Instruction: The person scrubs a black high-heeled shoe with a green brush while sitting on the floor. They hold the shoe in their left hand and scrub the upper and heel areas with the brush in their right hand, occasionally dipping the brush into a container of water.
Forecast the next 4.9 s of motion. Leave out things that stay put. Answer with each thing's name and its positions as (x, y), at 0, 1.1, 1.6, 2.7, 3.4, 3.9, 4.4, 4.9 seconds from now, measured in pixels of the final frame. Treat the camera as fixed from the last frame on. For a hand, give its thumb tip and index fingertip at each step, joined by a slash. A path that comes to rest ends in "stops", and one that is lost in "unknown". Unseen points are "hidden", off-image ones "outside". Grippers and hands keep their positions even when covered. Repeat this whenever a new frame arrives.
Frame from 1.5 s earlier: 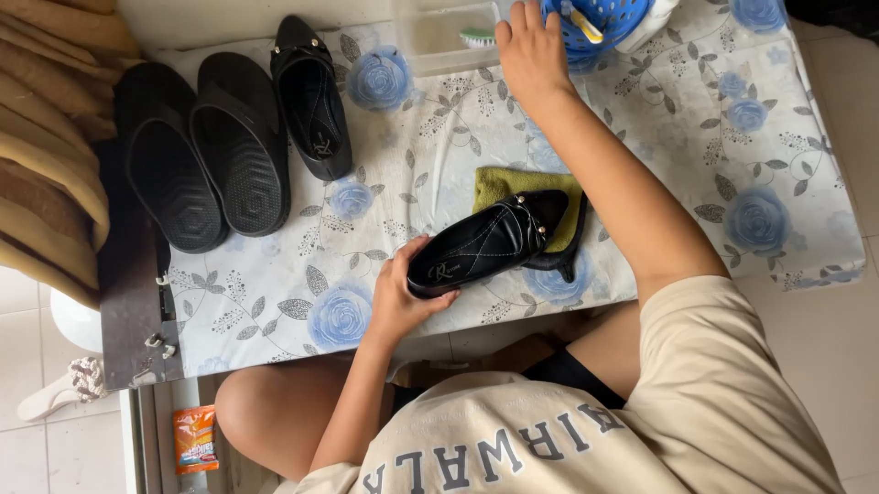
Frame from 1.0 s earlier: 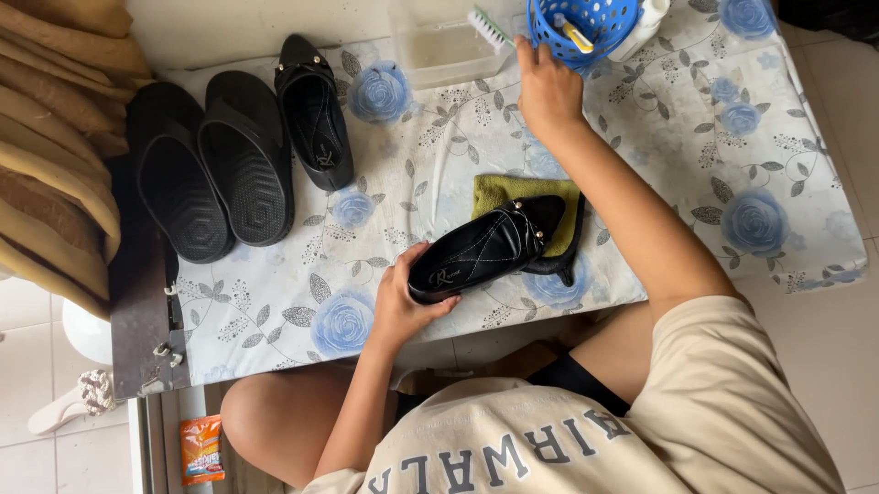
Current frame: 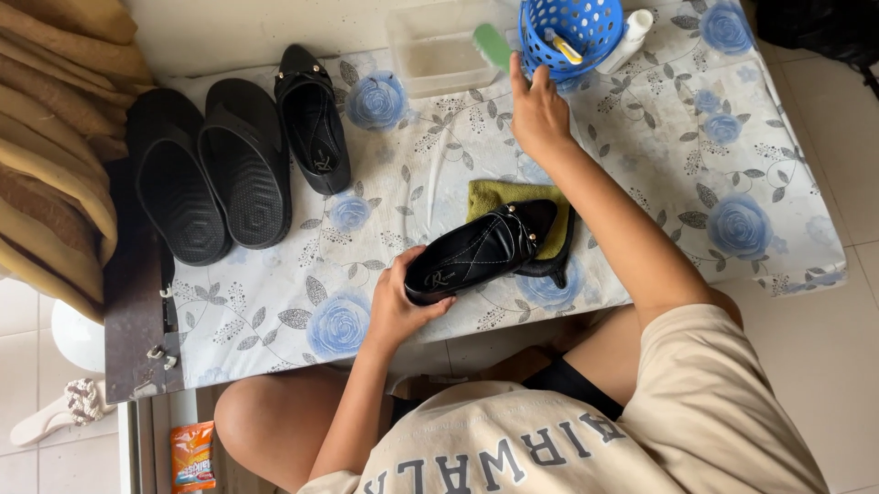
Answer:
black pointed shoe with metal studs: (481, 251) (481, 262) (478, 260) (464, 255) stops
green scrub brush: (501, 56) (570, 183) (572, 187) (557, 209) (547, 212) (543, 215) (540, 221) (546, 208)
left hand: (453, 304)/(421, 249) (453, 302)/(423, 251) (446, 294)/(412, 262) (414, 289)/(401, 246) stops
right hand: (527, 107)/(515, 48) (590, 193)/(575, 190) (586, 200)/(583, 191) (572, 221)/(563, 199) (554, 233)/(544, 209) (550, 233)/(540, 217) (554, 233)/(542, 221) (557, 224)/(546, 211)

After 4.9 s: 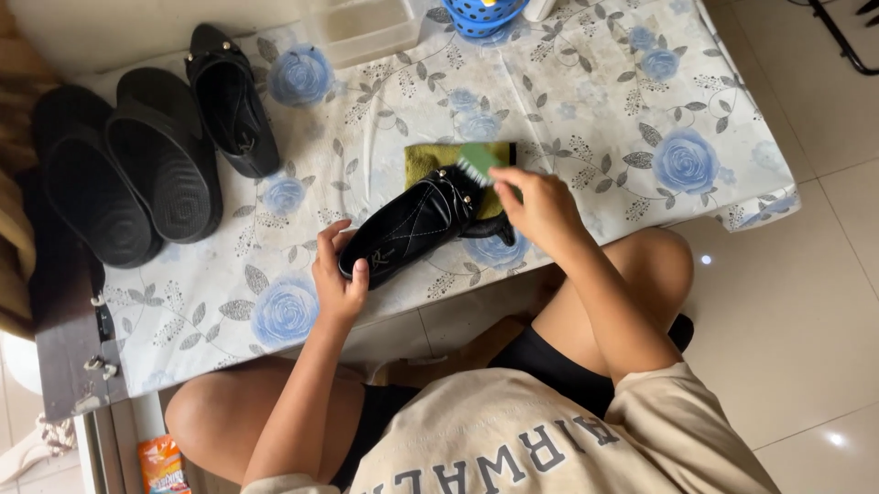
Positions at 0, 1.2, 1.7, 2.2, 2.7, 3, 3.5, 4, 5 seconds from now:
green scrub brush: (488, 170) (489, 167) (485, 193) (483, 177) (490, 189) (483, 182) (502, 151) (462, 174) (468, 181)
left hand: (366, 262)/(349, 224) (361, 255)/(347, 222) (357, 255)/(344, 222) (355, 256)/(344, 226) (350, 254)/(340, 226) (355, 261)/(338, 229) (374, 277)/(346, 256) (395, 289)/(375, 256) (402, 294)/(389, 272)
right hand: (500, 185)/(488, 174) (493, 188)/(487, 176) (493, 214)/(487, 202) (489, 200)/(482, 185) (501, 207)/(491, 196) (498, 197)/(486, 188) (515, 168)/(510, 148) (470, 193)/(464, 164) (481, 189)/(476, 168)

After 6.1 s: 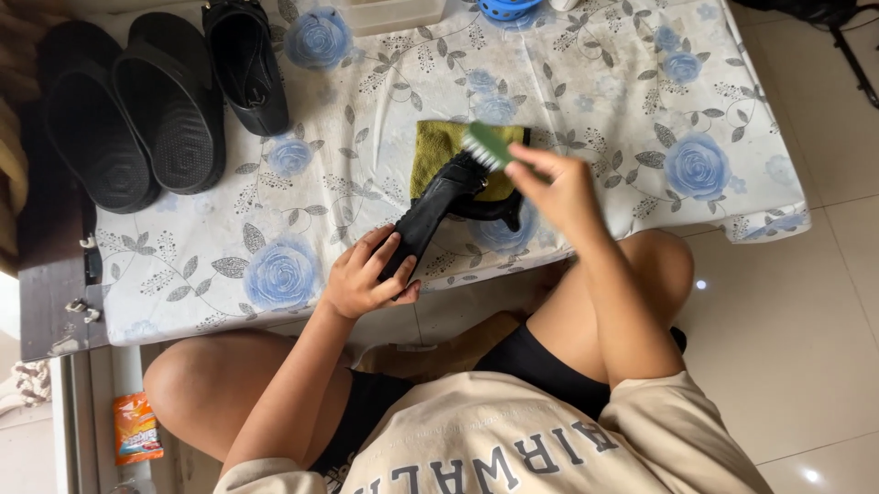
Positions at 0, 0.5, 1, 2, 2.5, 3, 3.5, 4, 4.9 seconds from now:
black pointed shoe with metal studs: (433, 213) (429, 205) (422, 207) (429, 203) (429, 210) (434, 207) (429, 201) (424, 203) (418, 196)
green scrub brush: (501, 152) (517, 135) (482, 145) (504, 122) (467, 142) (495, 127) (498, 117) (476, 144) (506, 111)
left hand: (422, 274)/(413, 259) (414, 268)/(400, 235) (406, 261)/(398, 228) (408, 263)/(402, 233) (414, 269)/(410, 239) (414, 267)/(408, 237) (409, 262)/(398, 227) (407, 263)/(395, 226) (398, 251)/(380, 219)
right hand: (511, 168)/(509, 148) (532, 144)/(520, 123) (472, 128)/(500, 140) (494, 105)/(522, 105) (455, 133)/(486, 125) (489, 113)/(516, 125) (494, 100)/(521, 119) (468, 130)/(497, 132) (499, 99)/(528, 109)

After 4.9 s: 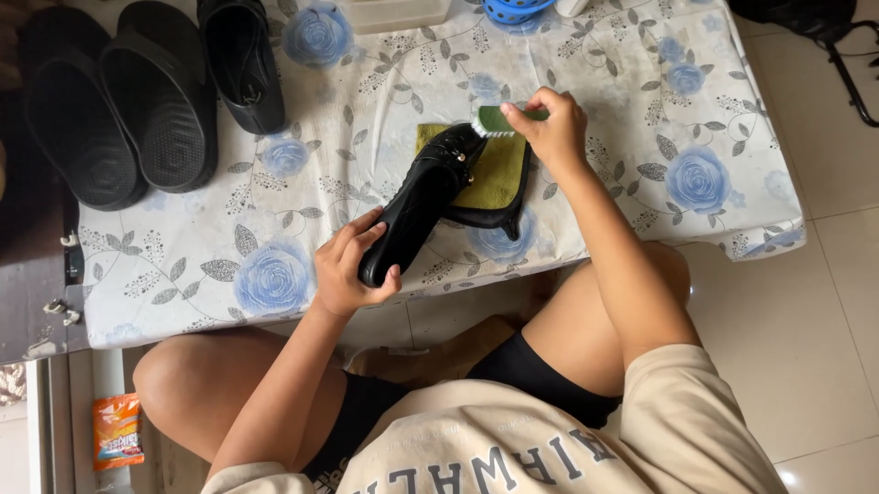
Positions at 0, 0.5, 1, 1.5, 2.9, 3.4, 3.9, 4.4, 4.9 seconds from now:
black pointed shoe with metal studs: (419, 203) (417, 206) (416, 203) (420, 206) (437, 216) stops
green scrub brush: (508, 119) (483, 144) (503, 127) (488, 142) (489, 145) (493, 145) (516, 125) (489, 139) (483, 151)
left hand: (397, 258)/(380, 225) (398, 265)/(383, 228) (395, 263)/(379, 224) (399, 265)/(384, 228) (419, 278)/(413, 245) stops
right hand: (502, 107)/(530, 119) (471, 133)/(501, 144) (496, 111)/(527, 126) (479, 126)/(509, 141) (483, 126)/(509, 122) (490, 126)/(516, 118) (514, 114)/(539, 113) (479, 124)/(509, 110) (479, 132)/(503, 125)

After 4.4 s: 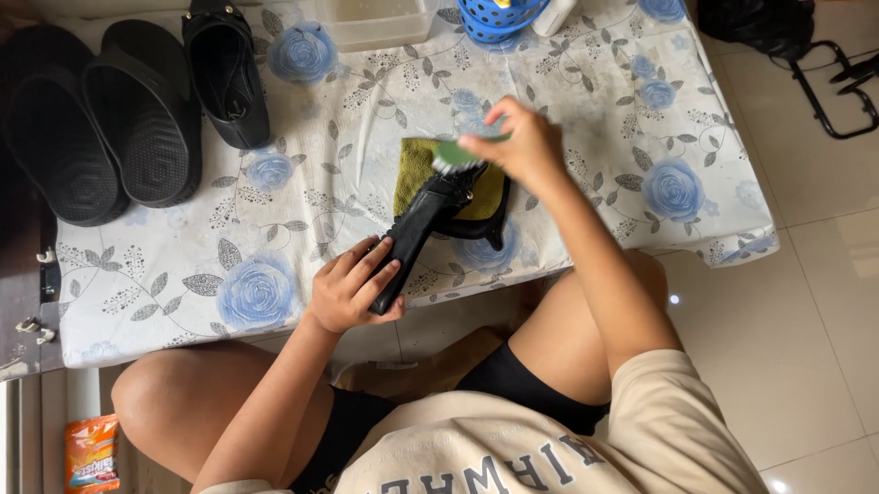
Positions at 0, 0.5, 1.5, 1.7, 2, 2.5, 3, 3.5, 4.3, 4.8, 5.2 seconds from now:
black pointed shoe with metal studs: (422, 226) (420, 227) (413, 222) (410, 223) (407, 224) (405, 219) (411, 221) (412, 225) (416, 232) (409, 240) (414, 233)
green scrub brush: (471, 150) (466, 161) (489, 139) (457, 180) (447, 187) (462, 175) (485, 146) (456, 171) (447, 186) (430, 203) (448, 183)
left hand: (402, 289)/(397, 260) (398, 288)/(394, 257) (395, 284)/(383, 247) (395, 285)/(383, 246) (393, 287)/(381, 244) (392, 281)/(378, 239) (399, 284)/(387, 245) (404, 289)/(390, 248) (406, 293)/(401, 264) stops
right hand: (461, 135)/(489, 121) (461, 143)/(484, 136) (483, 125)/(512, 130) (449, 166)/(479, 166) (435, 182)/(474, 175) (450, 168)/(488, 157) (482, 122)/(507, 144) (454, 151)/(485, 156) (439, 166)/(473, 152) (418, 189)/(449, 173) (445, 163)/(477, 151)

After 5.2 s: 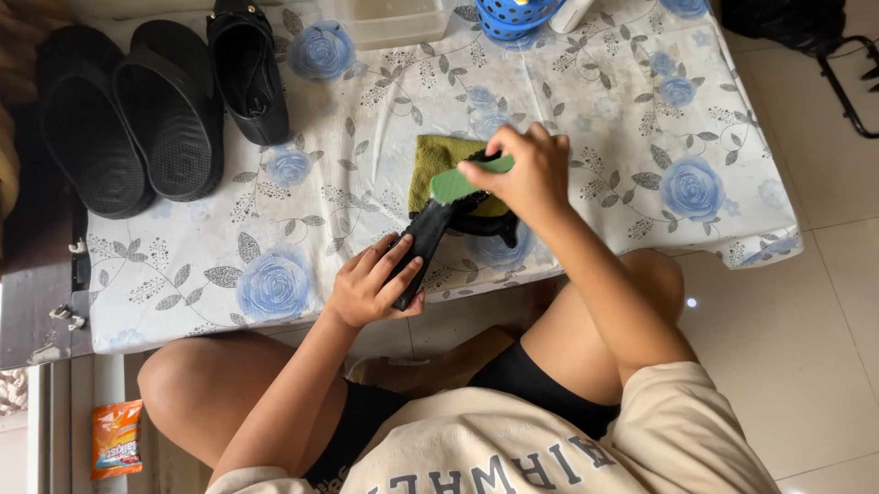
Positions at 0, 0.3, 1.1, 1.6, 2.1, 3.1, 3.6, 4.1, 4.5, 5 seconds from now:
green scrub brush: (468, 177) (506, 134) (501, 144) (481, 169) (502, 146) (496, 135) (488, 148) (492, 149) (490, 142) (489, 154)
left hand: (423, 286)/(421, 257) (423, 283)/(419, 251) (425, 285)/(422, 253) (422, 285)/(420, 253) (420, 284)/(415, 250) (423, 282)/(418, 252) (419, 280)/(413, 247) (417, 276)/(409, 240) stops
right hand: (465, 157)/(497, 145) (504, 118)/(530, 120) (501, 125)/(523, 124) (480, 150)/(505, 147) (497, 126)/(522, 130) (490, 120)/(514, 125) (485, 135)/(505, 140) (495, 123)/(508, 139) (496, 118)/(504, 136) (486, 127)/(505, 143)

